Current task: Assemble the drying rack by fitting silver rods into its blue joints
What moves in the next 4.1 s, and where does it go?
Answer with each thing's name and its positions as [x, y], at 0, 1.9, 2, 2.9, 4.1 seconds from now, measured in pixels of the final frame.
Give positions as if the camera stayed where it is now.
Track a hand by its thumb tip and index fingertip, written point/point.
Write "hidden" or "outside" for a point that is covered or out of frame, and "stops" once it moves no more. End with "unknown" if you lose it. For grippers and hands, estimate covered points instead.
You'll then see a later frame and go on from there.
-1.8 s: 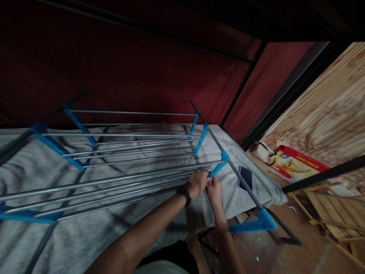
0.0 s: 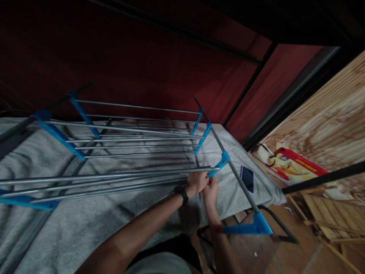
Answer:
right hand: [206, 180]/[205, 178] [140, 199]/[134, 192] [140, 196]/[134, 190] [144, 197]/[138, 195] [145, 197]/[139, 195]

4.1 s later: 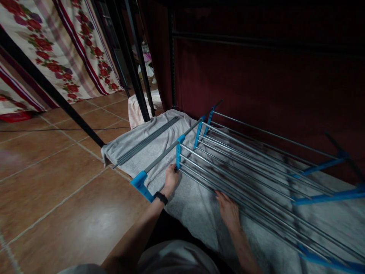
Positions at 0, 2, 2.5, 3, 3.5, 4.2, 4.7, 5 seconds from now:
drying rack with silver rods and blue joints: [236, 174] [234, 166] [234, 167] [235, 168] [236, 169] [247, 170] stops
left hand: [177, 172]/[180, 171] [184, 167]/[181, 169] unknown

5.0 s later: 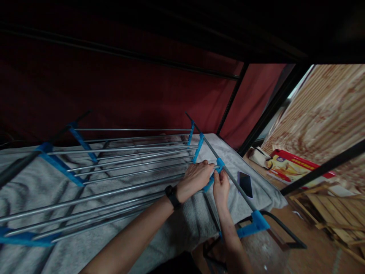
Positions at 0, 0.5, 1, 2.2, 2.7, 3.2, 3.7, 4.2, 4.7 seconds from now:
drying rack with silver rods and blue joints: [145, 172] [146, 172] [146, 172] [144, 172] [140, 187] [140, 181] [141, 175] stops
left hand: [210, 171]/[213, 172] [209, 172]/[216, 170] [210, 172]/[215, 171] [191, 188]/[198, 184] [191, 191]/[194, 187] [185, 193]/[191, 188] [205, 184]/[210, 181] [205, 183]/[211, 177] [205, 183]/[210, 181]
right hand: [216, 172]/[214, 169] [216, 172]/[214, 169] [215, 173]/[214, 169] [215, 180]/[215, 169] stops

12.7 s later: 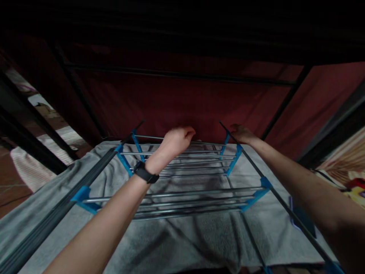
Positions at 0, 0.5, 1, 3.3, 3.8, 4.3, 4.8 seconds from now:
drying rack with silver rods and blue joints: [180, 186] [185, 174] stops
left hand: [192, 135]/[196, 137] [214, 147]/[215, 146] [219, 141]/[222, 142] [221, 139]/[223, 141] [223, 136]/[224, 137] unknown
right hand: [229, 134]/[228, 130] [230, 136]/[230, 137] unknown

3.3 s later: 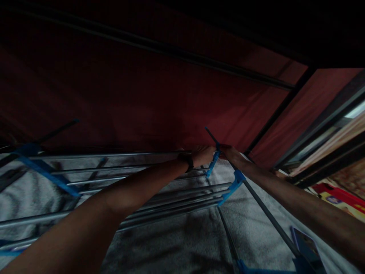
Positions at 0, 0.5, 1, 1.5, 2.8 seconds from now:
drying rack with silver rods and blue joints: [160, 209] [157, 214] [153, 220] [154, 225] [153, 229]
right hand: [215, 149]/[214, 152] [217, 149]/[214, 151] [231, 162]/[227, 166] [238, 178]/[234, 181] [238, 179]/[233, 182]

